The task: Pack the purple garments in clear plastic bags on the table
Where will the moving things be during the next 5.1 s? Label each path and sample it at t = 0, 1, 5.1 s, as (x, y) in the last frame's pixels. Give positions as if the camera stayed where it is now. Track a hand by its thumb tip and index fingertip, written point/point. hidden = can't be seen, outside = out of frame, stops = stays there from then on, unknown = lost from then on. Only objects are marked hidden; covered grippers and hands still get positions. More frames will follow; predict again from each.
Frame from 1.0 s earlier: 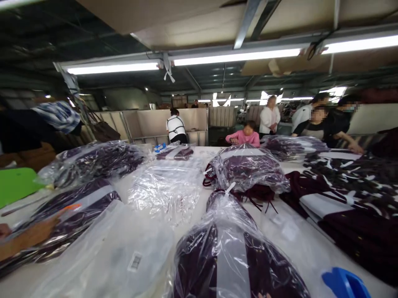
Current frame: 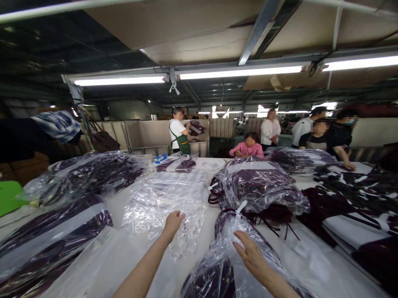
right hand: (236, 243)/(233, 234) (207, 183)/(208, 180) outside

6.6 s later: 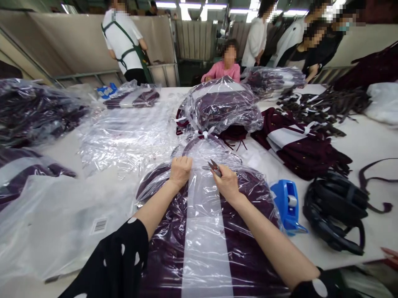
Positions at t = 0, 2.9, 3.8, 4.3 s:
purple tote in clear plastic bag: (206, 228) (202, 215) (201, 212) (205, 207)
small metal thread snips: (215, 168) hidden (198, 159) (207, 148)
left hand: (190, 163)/(190, 164) (185, 165)/(196, 158) (186, 167)/(195, 162) (195, 156)/(195, 151)

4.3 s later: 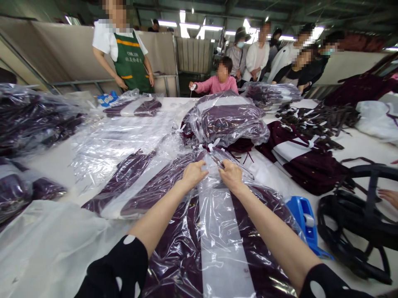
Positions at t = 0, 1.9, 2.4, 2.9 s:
purple tote in clear plastic bag: (221, 232) (215, 215) (219, 211) (219, 223)
left hand: (206, 172)/(205, 166) (202, 158)/(209, 166) (205, 177)/(205, 175) (189, 179)/(194, 178)
right hand: (222, 167)/(221, 167) (206, 172)/(202, 183) (223, 177)/(222, 167) unknown

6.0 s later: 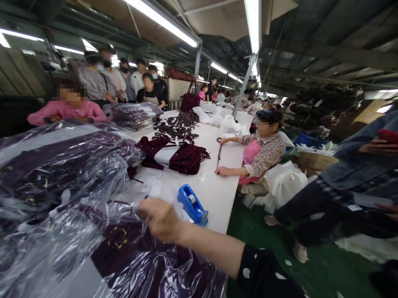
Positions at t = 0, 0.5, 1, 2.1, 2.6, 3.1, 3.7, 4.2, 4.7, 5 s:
small metal thread snips: (138, 207) (176, 177) hidden hidden (154, 228) (153, 234) (153, 235) (157, 266) (44, 277) (66, 252)
right hand: (149, 220)/(146, 218) (167, 182)/(164, 187) (125, 289)/(127, 295) (128, 295)/(130, 295) (149, 239)/(148, 239) (145, 261)/(147, 244) (141, 267)/(143, 244) outside/(144, 273) (66, 270)/(57, 269) (67, 254)/(64, 258)

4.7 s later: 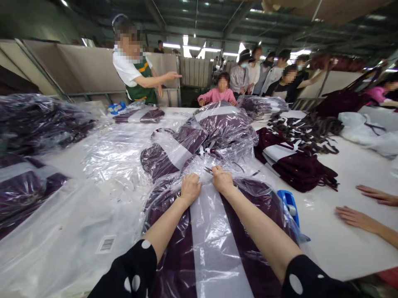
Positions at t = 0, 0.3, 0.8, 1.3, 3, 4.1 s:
purple tote in clear plastic bag: (211, 236) (212, 229) (213, 225) (212, 225) (210, 229) (210, 227)
small metal thread snips: (210, 171) (217, 167) (220, 170) (221, 171) (213, 169) (201, 172)
left hand: (200, 183)/(200, 181) (198, 181)/(200, 177) (204, 165)/(208, 166) (201, 163)/(208, 162) (197, 167)/(200, 166) (199, 171)/(204, 166)
right hand: (216, 175)/(212, 171) (218, 168)/(215, 169) (220, 171)/(216, 171) (218, 171)/(217, 174) (208, 172)/(210, 168) (201, 169)/(199, 179)

